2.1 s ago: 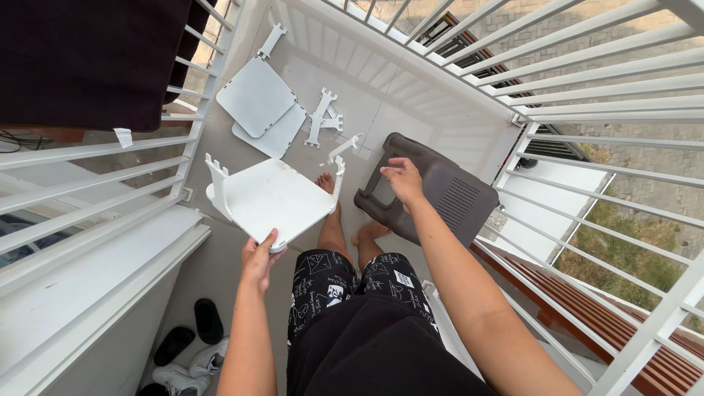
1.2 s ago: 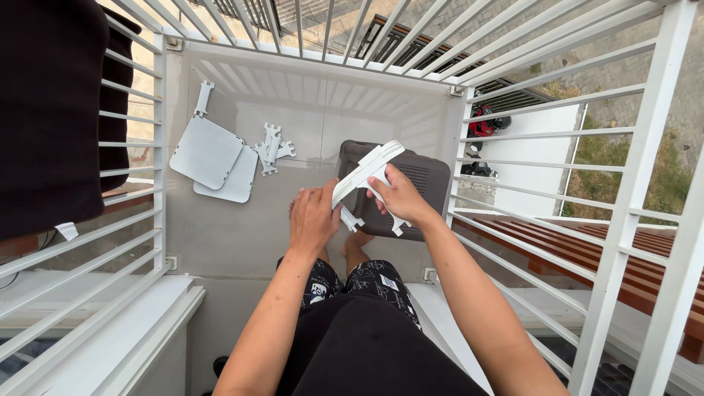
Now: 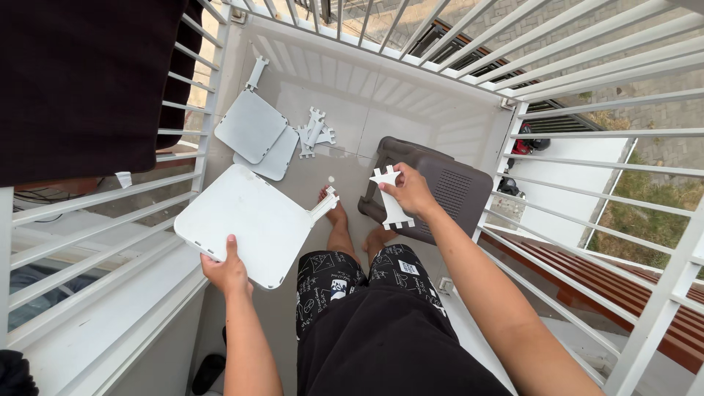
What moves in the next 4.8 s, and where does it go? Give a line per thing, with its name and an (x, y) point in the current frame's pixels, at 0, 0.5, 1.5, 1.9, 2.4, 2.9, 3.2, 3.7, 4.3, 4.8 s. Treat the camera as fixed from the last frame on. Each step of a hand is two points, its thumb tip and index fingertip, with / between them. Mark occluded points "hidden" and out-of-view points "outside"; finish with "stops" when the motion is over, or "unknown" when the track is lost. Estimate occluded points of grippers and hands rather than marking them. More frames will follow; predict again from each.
white square plastic shelf panel: (244, 224) (270, 205) (415, 168) (432, 189) (420, 183) (266, 209) (233, 211) (258, 178) (308, 175) (327, 172)
white plastic shelf leg: (391, 198) (305, 121) stops
white plastic shelf leg: (323, 206) (363, 208) (412, 188) (414, 220) (422, 229) (398, 206) (367, 194) (320, 135) stops
left hand: (232, 236)/(216, 236) (254, 214)/(241, 211) (422, 191)/(423, 162) (423, 204)/(435, 186) (413, 174)/(398, 174) (233, 217)/(231, 219) (198, 218)/(200, 221) (218, 179)/(225, 184) (291, 179)/(293, 177) (324, 181)/(323, 177)
right hand: (380, 185)/(389, 174) (337, 189)/(347, 180) (433, 202)/(453, 195) (454, 197)/(443, 202) (442, 217)/(431, 220) (397, 203)/(399, 196) (344, 184)/(353, 170) (300, 188)/(316, 196) (363, 174)/(396, 164) (342, 165)/(371, 158)

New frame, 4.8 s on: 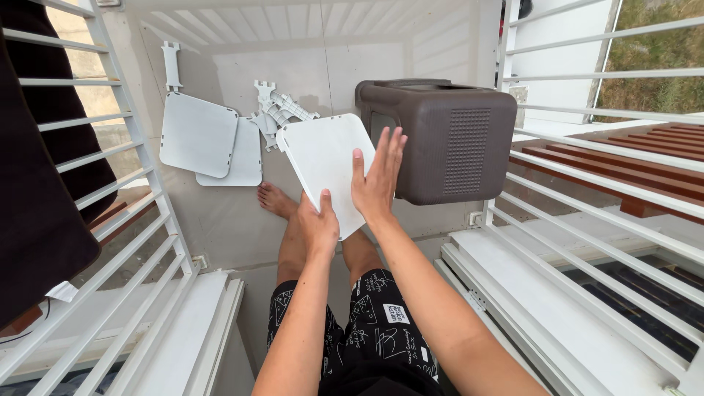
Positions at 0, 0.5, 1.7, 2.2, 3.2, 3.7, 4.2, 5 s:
white square plastic shelf panel: (328, 171) (305, 164) (268, 173) (400, 165) (497, 145) (482, 137) (234, 166) (282, 118)
white square plastic shelf panel: (199, 134) (199, 134) (199, 134) (199, 134) (199, 134) (199, 134) (199, 134) (175, 120)
left hand: (329, 185)/(326, 177) (306, 181)/(300, 171) (256, 217)/(264, 212) (345, 216)/(337, 207) (381, 223)/(371, 232) (296, 239)/(296, 241) (187, 206)/(207, 200) (186, 139)/(148, 121)
right hand: (343, 154)/(373, 128) (330, 140)/(356, 127) (309, 207)/(305, 202) (430, 204)/(427, 195) (476, 182)/(507, 166) (517, 174)/(512, 173) (277, 188)/(277, 182) (307, 146)/(315, 144)

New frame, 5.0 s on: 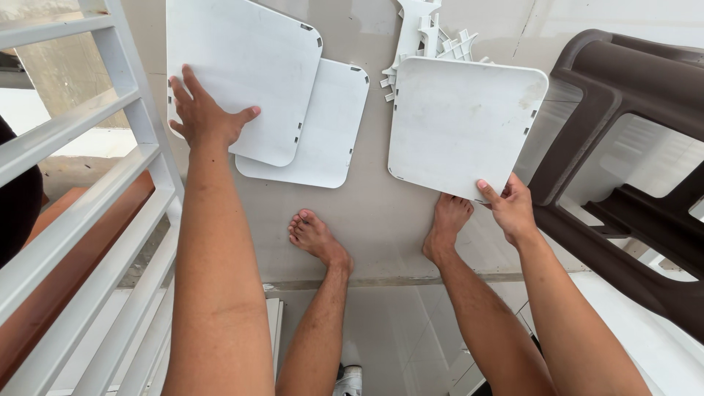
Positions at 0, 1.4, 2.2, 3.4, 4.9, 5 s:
white square plastic shelf panel: (464, 126) (340, 131) (338, 128) (332, 115) stops
white square plastic shelf panel: (242, 75) (337, 126) stops
left hand: (256, 113)/(188, 65) (299, 171)/(279, 153) (335, 193)/(300, 179) (370, 228)/(400, 215) outside outside
right hand: (480, 181)/(485, 174) (388, 169)/(402, 142) (387, 159)/(408, 130) (369, 300)/(376, 241) outside outside

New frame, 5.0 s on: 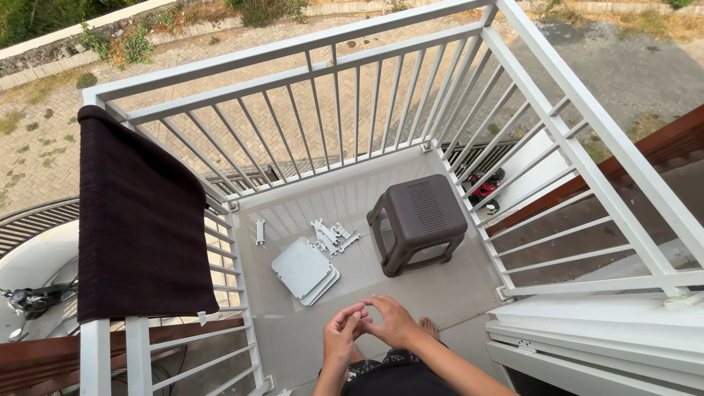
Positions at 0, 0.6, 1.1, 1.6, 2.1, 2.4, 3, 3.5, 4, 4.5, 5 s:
white square plastic shelf panel: (300, 266) (300, 266) (300, 266) (300, 266) (300, 266) (300, 266) (300, 266) (285, 275) (284, 275) (337, 274) (423, 243)
left hand: (357, 314)/(363, 306) (373, 281)/(381, 283) (358, 290)/(370, 283) (301, 334)/(334, 296) (252, 359)/(285, 310) (290, 331)/(299, 323) (292, 325)/(291, 328) (288, 305)/(281, 311) (281, 301)/(275, 307) (320, 304)/(315, 306) (407, 267)/(402, 266)
right hand: (359, 323)/(363, 301) (440, 284)/(440, 286) (434, 271)/(418, 275) (446, 272)/(403, 271) (433, 267)/(385, 268) (378, 271)/(358, 279) (321, 280)/(322, 283) (321, 286)/(324, 280) (310, 278)/(316, 273) (371, 283)/(374, 277) (459, 258)/(461, 254)

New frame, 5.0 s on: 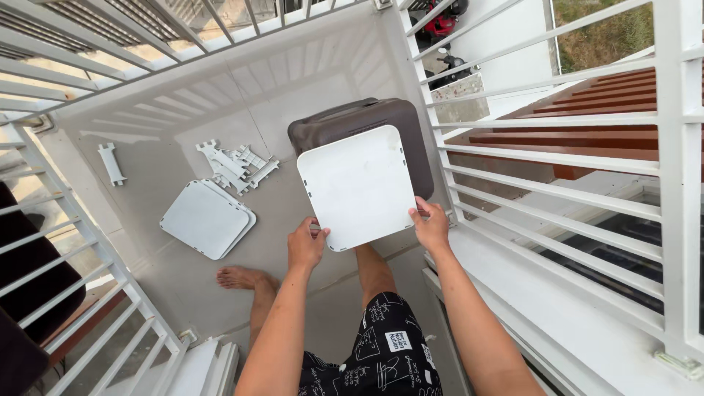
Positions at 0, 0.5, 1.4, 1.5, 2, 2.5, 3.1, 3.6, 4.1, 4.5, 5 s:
white square plastic shelf panel: (357, 187) (387, 170) (381, 177) stops
white plastic shelf leg: (264, 172) (264, 172) (264, 172) (264, 172) (264, 172) (247, 178) (209, 217) (278, 292) (372, 308) (389, 315) (424, 338)
left hand: (327, 231)/(320, 225) (354, 205)/(345, 211) (256, 265)/(276, 263) (237, 272)/(247, 271) (190, 234)/(202, 237) (205, 218)/(210, 220) (197, 241)/(214, 240) (244, 299)/(252, 300) (332, 306)/(333, 298) (377, 315)/(367, 305) (403, 326)/(391, 320)
right hand: (411, 211)/(415, 199) (427, 203)/(436, 182) (274, 270)/(278, 249) (267, 260)/(272, 253) (239, 212)/(243, 206) (253, 182)/(249, 172) (207, 219)/(206, 208) (301, 291)/(295, 281) (409, 304)/(403, 295) (412, 324)/(425, 293) (417, 356)/(426, 326)

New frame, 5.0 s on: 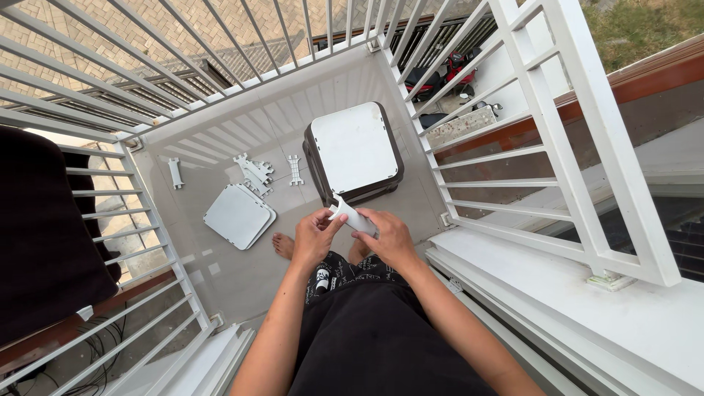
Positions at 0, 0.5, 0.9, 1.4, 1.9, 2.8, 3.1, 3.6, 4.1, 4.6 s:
white plastic shelf leg: (354, 217) (369, 213) (385, 212) (386, 222) (408, 197) (405, 184) (405, 184) (403, 183) (403, 183) (401, 176)
left hand: (344, 215)/(340, 220) (338, 214)/(348, 214) (357, 227)/(360, 226) (353, 214)/(353, 214) (364, 184)/(376, 156) (370, 189)/(382, 156) stops
right hand: (353, 234)/(358, 211) (363, 224)/(370, 208) (377, 216)/(380, 207) (376, 214)/(370, 207) (405, 180)/(403, 180) (402, 174)/(401, 170) (402, 175)/(402, 172) (400, 174)/(391, 187) (398, 175)/(390, 189) (428, 165)/(413, 180)

